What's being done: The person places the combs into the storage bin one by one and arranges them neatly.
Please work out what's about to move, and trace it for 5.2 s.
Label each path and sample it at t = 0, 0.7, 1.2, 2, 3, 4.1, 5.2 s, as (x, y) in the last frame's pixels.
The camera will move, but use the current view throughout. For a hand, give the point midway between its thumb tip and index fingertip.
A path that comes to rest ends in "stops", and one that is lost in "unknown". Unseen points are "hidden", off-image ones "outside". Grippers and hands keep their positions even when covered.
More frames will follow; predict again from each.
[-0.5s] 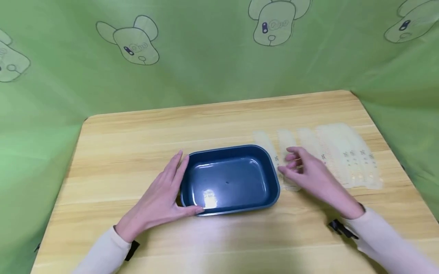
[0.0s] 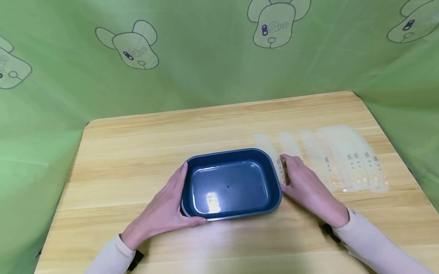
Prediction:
translucent cream comb: (271, 155) (268, 153) (272, 139) (240, 164) (230, 187) (228, 198) (228, 197)
right hand: (288, 167) (287, 160) (296, 150) (272, 166) (258, 182) (253, 187) (254, 180)

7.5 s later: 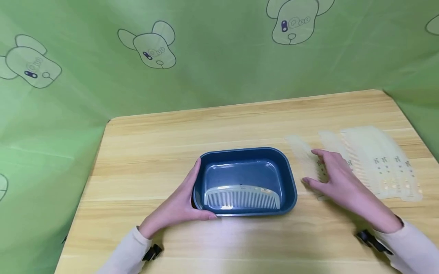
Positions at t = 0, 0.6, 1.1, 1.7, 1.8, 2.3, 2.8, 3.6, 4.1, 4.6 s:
translucent cream comb: (306, 161) (304, 161) (306, 158) (301, 152) (300, 150) (279, 160) (266, 172) (247, 186) (242, 193) (240, 196)
right hand: (317, 163) (319, 166) (325, 160) (324, 154) (323, 153) (304, 160) (292, 168) (271, 179) (263, 182) (260, 186)

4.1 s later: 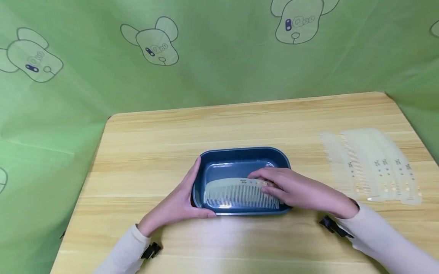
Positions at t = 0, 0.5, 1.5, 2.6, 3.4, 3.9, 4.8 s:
translucent cream comb: (340, 163) (340, 163) (340, 163) (340, 163) (340, 163) (340, 163) (328, 156)
right hand: (263, 181) (260, 186) (262, 186) (296, 160) (329, 160) (340, 164) (348, 165)

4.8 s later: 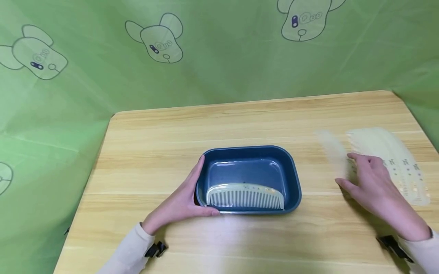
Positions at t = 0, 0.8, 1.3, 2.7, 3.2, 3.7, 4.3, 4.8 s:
translucent cream comb: (338, 156) (333, 155) (334, 155) (296, 160) (278, 164) (268, 169) (257, 177) (249, 189)
right hand: (354, 165) (355, 160) (360, 155) (324, 161) (308, 163) (296, 167) (283, 172) (272, 178)

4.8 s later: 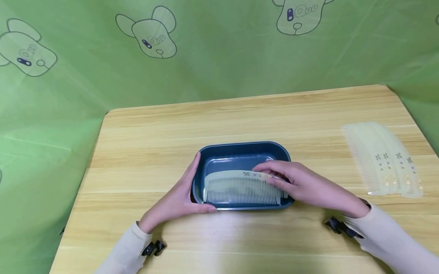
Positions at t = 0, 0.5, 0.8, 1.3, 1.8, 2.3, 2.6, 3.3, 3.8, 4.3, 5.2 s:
right hand: (269, 174) (264, 178) (264, 181) (264, 183) (261, 184) (266, 181) (276, 176) (309, 164) (327, 161) (344, 162) (373, 164)

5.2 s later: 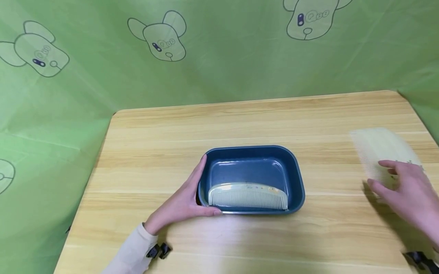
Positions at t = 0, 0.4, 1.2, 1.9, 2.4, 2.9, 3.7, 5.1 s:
translucent cream comb: (372, 160) (371, 160) (367, 158) (350, 159) (343, 155) (333, 151) (302, 157) (267, 176)
right hand: (383, 170) (392, 172) (384, 167) (372, 164) (370, 161) (360, 159) (328, 159) (289, 172)

